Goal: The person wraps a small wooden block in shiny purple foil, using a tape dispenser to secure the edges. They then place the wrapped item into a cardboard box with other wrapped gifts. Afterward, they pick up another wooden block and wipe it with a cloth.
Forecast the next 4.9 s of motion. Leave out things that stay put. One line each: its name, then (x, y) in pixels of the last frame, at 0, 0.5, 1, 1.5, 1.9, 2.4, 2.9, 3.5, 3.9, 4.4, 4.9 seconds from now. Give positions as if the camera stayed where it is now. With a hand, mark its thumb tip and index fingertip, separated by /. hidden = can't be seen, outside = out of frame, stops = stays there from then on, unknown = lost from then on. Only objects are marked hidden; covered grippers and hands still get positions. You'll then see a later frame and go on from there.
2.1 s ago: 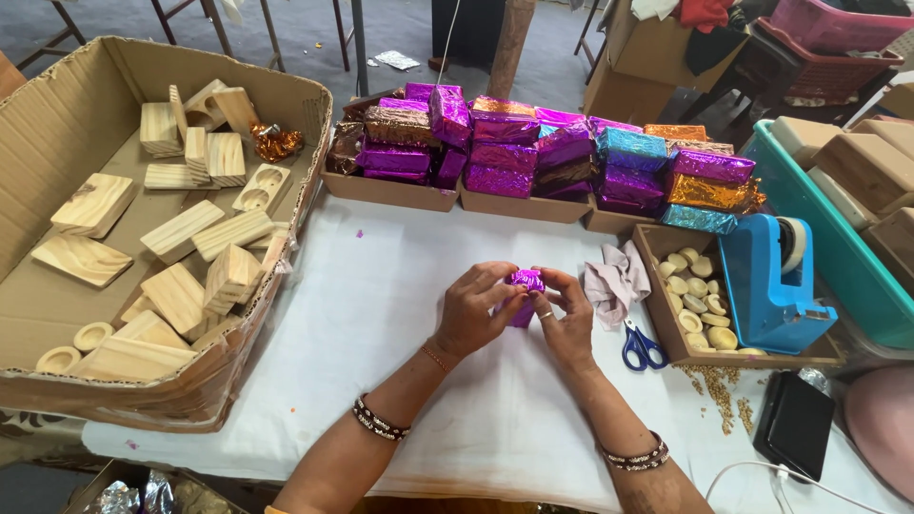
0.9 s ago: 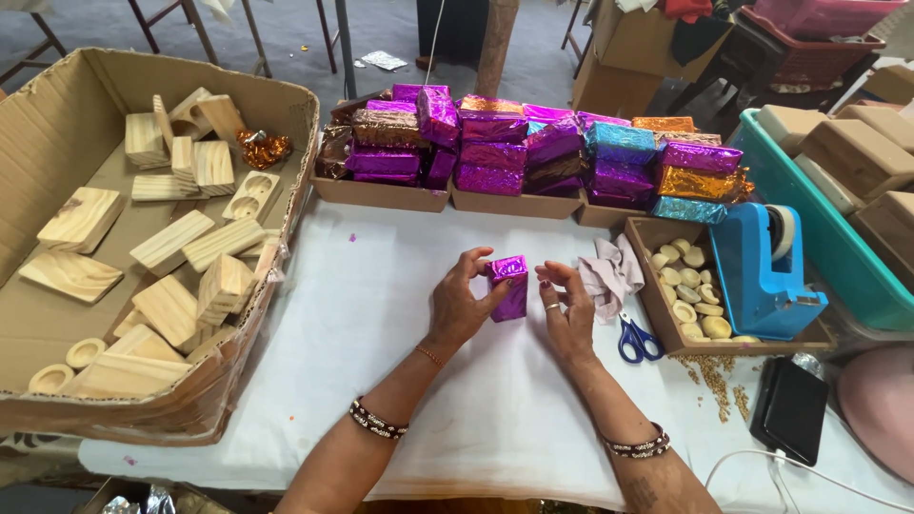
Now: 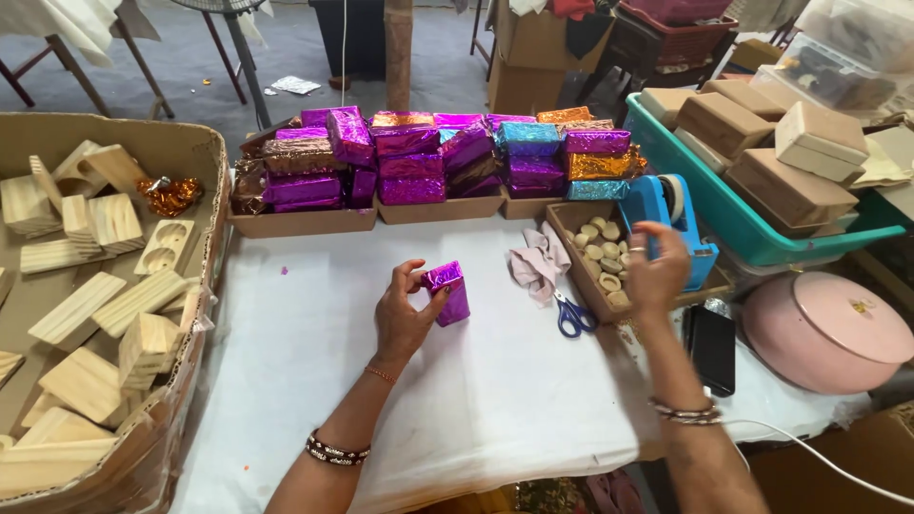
strip of clear tape: hidden hidden (691, 225) (693, 231) (695, 244) (698, 250) (700, 253) stops
right hand: (640, 237)/(639, 229) (691, 235)/(691, 243) (695, 231)/(697, 234) (700, 241)/(701, 236) (699, 249)/(705, 247) (703, 254)/(710, 253) (703, 257)/(714, 255) (701, 257)/(710, 258) (701, 259)/(704, 261) (720, 255)/(710, 263) (701, 261)/(701, 260)

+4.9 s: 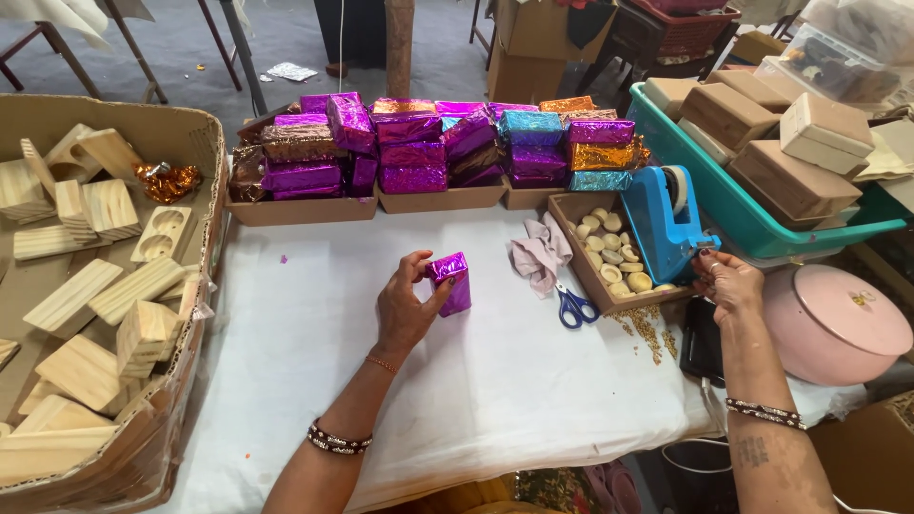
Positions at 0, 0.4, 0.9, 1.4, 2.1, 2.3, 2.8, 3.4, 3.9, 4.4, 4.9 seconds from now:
strip of clear tape: (700, 251) (700, 262) (556, 275) (466, 279) (493, 241) (484, 237) (466, 260) (466, 264) stops
left hand: (450, 282)/(429, 255) (450, 281)/(429, 254) (452, 283)/(440, 263) (449, 282)/(439, 259) (449, 282)/(439, 264) (450, 281)/(443, 264) (451, 278)/(448, 263) (450, 275)/(454, 264) stops
right hand: (703, 253)/(702, 252) (704, 260)/(705, 259) (566, 275)/(560, 269) (465, 283)/(463, 282) (497, 251)/(495, 249) (492, 245)/(490, 242) (479, 262)/(478, 259) (473, 267)/(474, 265) (474, 271)/(468, 273) (471, 271)/(467, 276) (471, 270)/(470, 280)

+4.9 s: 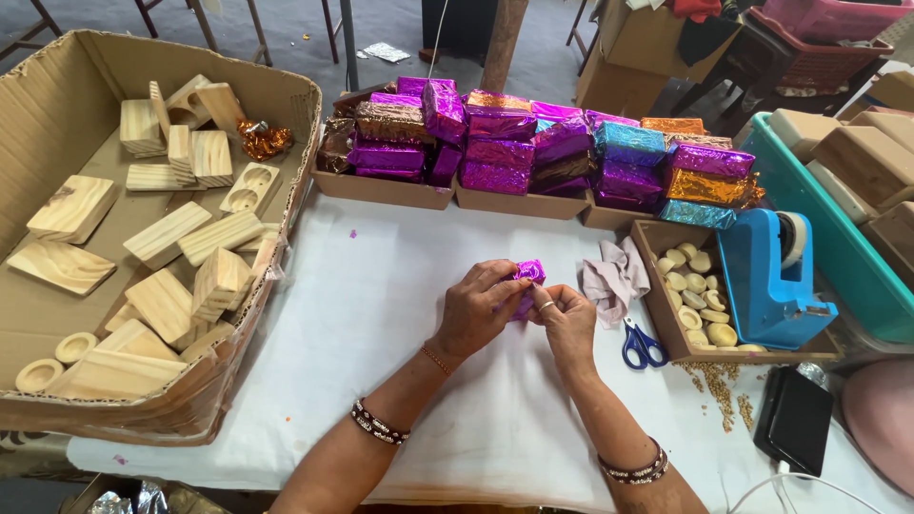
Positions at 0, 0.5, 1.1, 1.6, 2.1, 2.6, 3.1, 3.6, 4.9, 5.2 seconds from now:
purple foil-wrapped block: (527, 288) (523, 287) (521, 288) (510, 283) (504, 279) (506, 275) (531, 257) (524, 256) (484, 238) (477, 216)
left hand: (520, 290)/(526, 279) (515, 289)/(523, 275) (522, 295)/(515, 251) (510, 295)/(487, 252) (502, 284)/(481, 251) (504, 283)/(484, 245) (513, 290)/(496, 259) (508, 286)/(499, 264) (468, 256)/(445, 230) (456, 240)/(432, 217)
right hand: (538, 286)/(534, 297) (536, 287)/(533, 293) (548, 283)/(548, 273) (542, 279)/(531, 279) (524, 287)/(524, 276) (517, 297)/(516, 276) (538, 279)/(537, 265) (533, 283)/(531, 266) (514, 301)/(511, 297) (517, 301)/(513, 299)

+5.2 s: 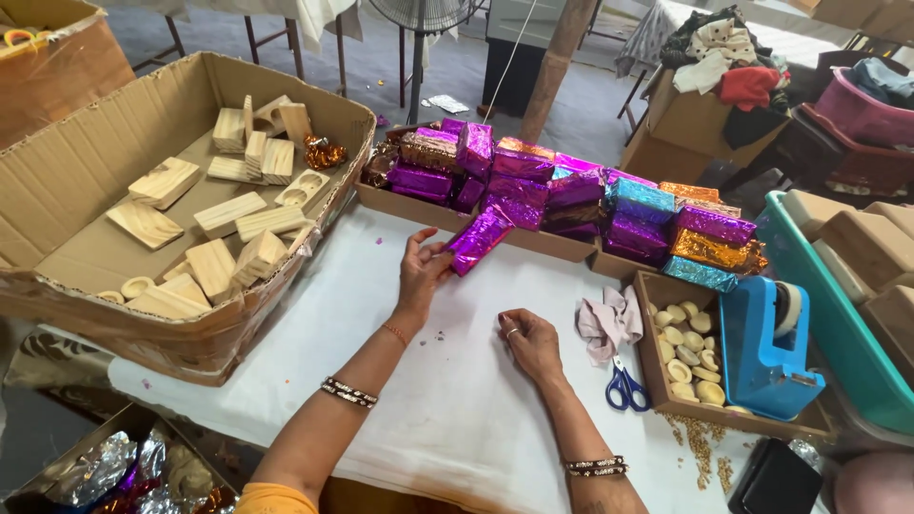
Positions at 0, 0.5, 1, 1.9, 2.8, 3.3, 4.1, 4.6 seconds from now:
purple foil-wrapped block: (480, 238) (494, 194) (558, 153) (562, 174) stops
pale pink cloth: (610, 321) (610, 321) (610, 321) (610, 321) (610, 304) (485, 330) (502, 317) (510, 315)
left hand: (453, 252)/(438, 231) (478, 210)/(463, 197) (554, 156)/(537, 151) (490, 286)/(489, 267) (478, 311)/(480, 292) (482, 322)/(494, 309) (481, 326)/(482, 296) (461, 460)/(475, 413)
right hand: (503, 320)/(501, 319) (505, 318)/(501, 319) (504, 319)/(501, 318) (500, 323)/(498, 319) (573, 310)/(581, 302) (471, 337)/(491, 286) (496, 337)/(505, 299) (501, 329)/(511, 300)

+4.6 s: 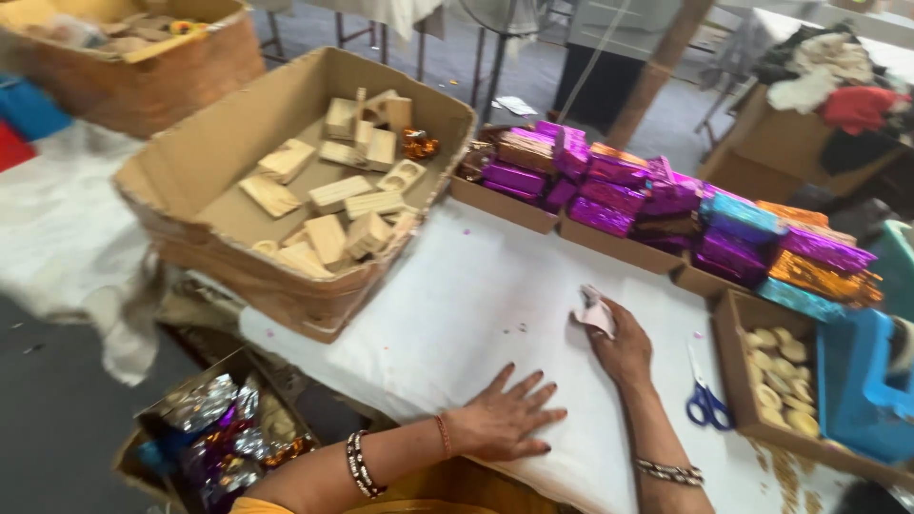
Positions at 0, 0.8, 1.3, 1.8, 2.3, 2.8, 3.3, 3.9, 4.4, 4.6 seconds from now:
pale pink cloth: (594, 314) (598, 309) (593, 304) (590, 305) (589, 309) (592, 313) (596, 313) (597, 315) (611, 307) (618, 296)
plain wooden block: (327, 238) (327, 238) (336, 234) (339, 240) (332, 236) (326, 128) (467, 158) (558, 284) (569, 287) (583, 301)
left hand: (546, 440)/(559, 399) (346, 194)/(334, 167) (356, 229)/(338, 219) (346, 227)/(331, 218) (350, 226)/(338, 209) (338, 133)/(312, 113) (449, 149)/(441, 138) (554, 278)/(538, 268) (556, 301)/(549, 281) (573, 324)/(571, 297)
right hand: (588, 325)/(601, 298) (599, 321)/(610, 298) (592, 323)/(602, 296) (587, 322)/(599, 296) (588, 327)/(599, 299) (589, 329)/(601, 303) (595, 331)/(606, 302) (594, 330)/(607, 303) (602, 325)/(613, 300) (611, 302)/(635, 284)

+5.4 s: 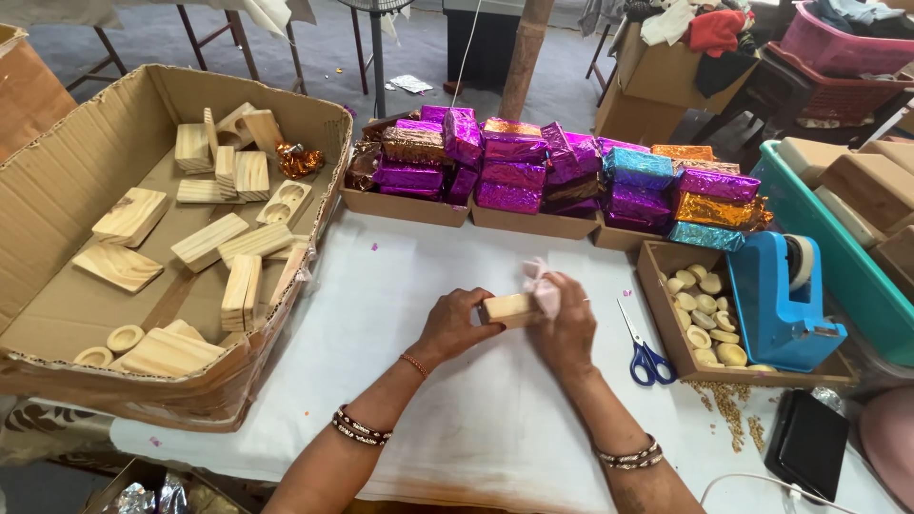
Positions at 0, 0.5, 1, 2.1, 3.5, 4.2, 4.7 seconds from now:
pale pink cloth: (541, 290) (542, 291) (489, 307) (485, 311) (546, 288) (558, 289) (522, 298)
left hand: (500, 328)/(490, 304) (504, 333)/(490, 313) (499, 336)/(491, 306) (501, 350)/(500, 313) (504, 330)/(484, 312) (507, 340)/(493, 318) (507, 339)/(495, 318)
right hand: (540, 295)/(551, 277) (544, 291)/(542, 283) (491, 332)/(492, 292) (489, 337)/(481, 302) (549, 303)/(549, 274) (564, 290)/(552, 286) (522, 307)/(524, 293)

